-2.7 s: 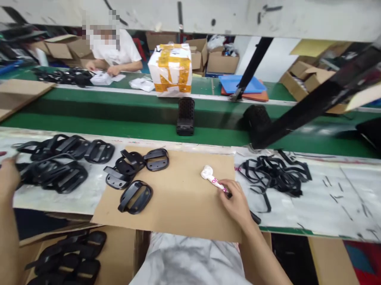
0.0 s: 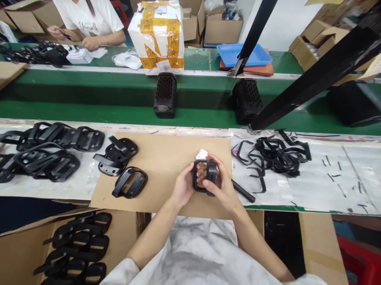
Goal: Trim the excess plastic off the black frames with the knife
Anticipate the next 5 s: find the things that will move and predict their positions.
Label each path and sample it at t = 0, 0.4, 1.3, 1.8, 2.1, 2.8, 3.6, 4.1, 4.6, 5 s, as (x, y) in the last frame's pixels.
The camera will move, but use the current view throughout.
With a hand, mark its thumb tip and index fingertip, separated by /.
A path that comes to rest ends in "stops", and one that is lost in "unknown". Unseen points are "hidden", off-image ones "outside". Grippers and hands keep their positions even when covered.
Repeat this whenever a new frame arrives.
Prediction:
small hammer with white taped head and black grip: (234, 184) (234, 184) (234, 184) (234, 184) (223, 174) (219, 171) (225, 170) (219, 176) (224, 160) (217, 168)
black plastic frame with handle: (205, 176) (208, 182) (217, 170) (195, 165) (188, 146) (197, 151) (192, 151) (191, 159) (199, 153) (197, 149)
black U-shaped plastic strip: (194, 176) (193, 182) (199, 168) (185, 158) (180, 144) (185, 150) (179, 150) (177, 154) (190, 154) (185, 149)
left hand: (195, 159)/(199, 169) (195, 163)/(196, 174) (197, 173)/(199, 184) (183, 146)/(183, 161) (178, 136)/(176, 147) (190, 143)/(185, 155) (176, 137)/(176, 152) (174, 139)/(182, 153) (194, 152)/(189, 161) (193, 145)/(185, 154)
right hand: (204, 181)/(209, 155) (208, 190)/(207, 160) (219, 178)/(216, 145) (198, 183)/(205, 150) (221, 173)/(221, 171) (215, 172)/(213, 180) (222, 172)/(220, 172) (206, 176)/(207, 172) (222, 159)/(216, 155) (217, 168)/(211, 163)

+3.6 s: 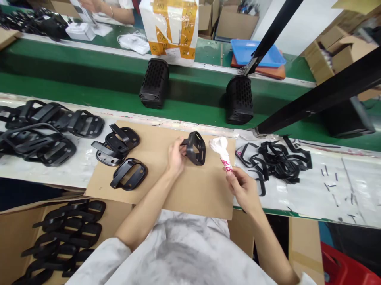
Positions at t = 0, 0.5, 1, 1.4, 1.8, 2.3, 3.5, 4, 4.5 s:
small hammer with white taped head and black grip: (229, 171) (223, 176) (229, 161) (220, 168) (222, 172) (226, 166) stops
black plastic frame with handle: (195, 148) (195, 156) (204, 151) (200, 146) (200, 149) (196, 145) (225, 153) (223, 155) (205, 160)
black U-shaped plastic strip: (184, 146) (182, 150) (194, 151) (189, 145) (189, 147) (184, 145) (207, 151) (205, 154) (191, 162)
left hand: (182, 132)/(179, 148) (181, 134)/(188, 149) (199, 149)/(192, 158) (199, 142)/(189, 150) (199, 142)/(188, 151) (188, 130)/(184, 144) (208, 161)/(210, 169) (206, 162)/(210, 169) (195, 162)/(190, 150)
right hand: (225, 172)/(223, 172) (209, 175)/(211, 171) (227, 159)/(220, 154) (220, 168)/(214, 162) (218, 170)/(213, 163) (224, 166)/(220, 156) (231, 151)/(225, 136) unknown

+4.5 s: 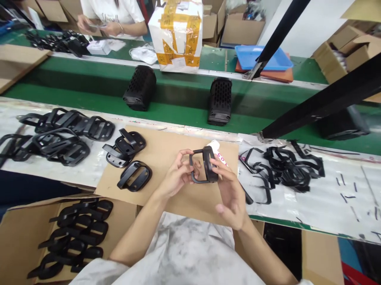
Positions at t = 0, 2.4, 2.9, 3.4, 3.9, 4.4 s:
black plastic frame with handle: (135, 176) hidden (145, 175) (203, 164) (202, 168) (213, 175)
black U-shaped plastic strip: hidden (270, 166) (278, 154) (197, 163) (196, 167) (201, 174)
right hand: (212, 200)/(212, 168) (261, 161)/(263, 168) (275, 150)/(273, 161) (216, 184)/(205, 176) (209, 184)/(199, 180) (210, 183)/(223, 155)

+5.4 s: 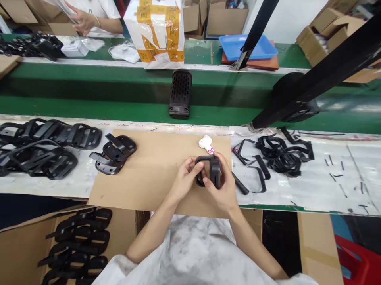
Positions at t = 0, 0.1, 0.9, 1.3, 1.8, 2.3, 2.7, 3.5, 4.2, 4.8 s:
small hammer with white taped head and black grip: (235, 177) (235, 177) (235, 177) (235, 177) (235, 177) (235, 177) (235, 177) (221, 164) (208, 179) (225, 178)
black plastic frame with handle: (209, 172) (209, 172) (208, 177) (212, 175) (214, 168) (203, 170) (205, 171) (188, 152) (193, 151) (189, 153)
black U-shaped plastic strip: (197, 168) (197, 168) (193, 177) (196, 176) (198, 166) (190, 169) (192, 169) (179, 150) (182, 150) (186, 154)
left hand: (203, 162)/(202, 165) (201, 161)/(201, 165) (197, 158)/(196, 171) (195, 158)/(198, 172) (197, 168)/(199, 181) (187, 149)/(192, 169) (196, 147)/(192, 170) (182, 140)/(177, 153) (188, 142)/(185, 155) (169, 129)/(175, 152)
right hand: (205, 177)/(213, 153) (204, 177)/(212, 152) (202, 184)/(208, 157) (207, 183)/(210, 156) (212, 170)/(215, 148) (202, 178)/(203, 150) (202, 180)/(207, 151) (220, 166)/(220, 159) (213, 177)/(210, 184) (215, 179)/(217, 172)

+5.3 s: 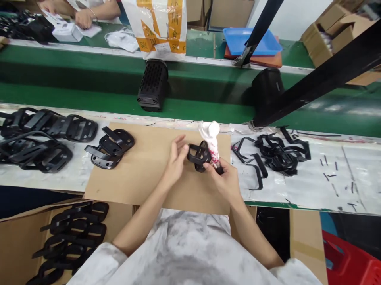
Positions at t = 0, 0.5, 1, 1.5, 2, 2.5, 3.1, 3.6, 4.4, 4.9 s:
black plastic frame with handle: (199, 156) (192, 144) (194, 143) (189, 144) (207, 183) (204, 180) (208, 185) (209, 164) (80, 154) outside
black U-shaped plastic strip: (189, 154) (182, 144) (182, 144) (178, 144) (186, 180) (188, 169) (192, 172) (194, 158) (69, 152) hidden
right hand: (206, 163)/(208, 168) (223, 160)/(218, 155) (216, 166)/(210, 163) (218, 168)/(215, 161) (204, 166)/(199, 155) (205, 162)/(202, 153) (204, 164)/(199, 160) (194, 170)/(189, 180) (198, 175)/(200, 175) unknown

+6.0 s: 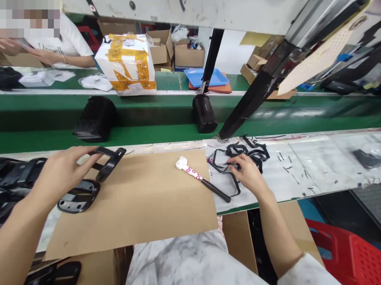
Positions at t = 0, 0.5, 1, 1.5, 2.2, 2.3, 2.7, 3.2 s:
black plastic frame with handle: (110, 163) (156, 181) (174, 185) (182, 187) (182, 187) (185, 187) (184, 187) (187, 188)
black U-shaped plastic strip: (234, 164) (226, 153) (180, 192) (174, 188) (177, 188) (182, 187) (171, 187) (175, 189)
left hand: (97, 153)/(98, 153) (159, 167)/(157, 172) (175, 174)/(177, 174) (172, 178)/(176, 176) (172, 176)/(179, 173) (174, 177)/(180, 174) (170, 171)/(178, 180) (179, 174)/(183, 175)
right hand: (230, 164)/(226, 162) (231, 148)/(228, 146) (188, 172)/(185, 172) (183, 172)/(182, 175) (184, 171)/(186, 174) (185, 170)/(188, 175) (193, 184)/(189, 164) (182, 191)/(185, 169)

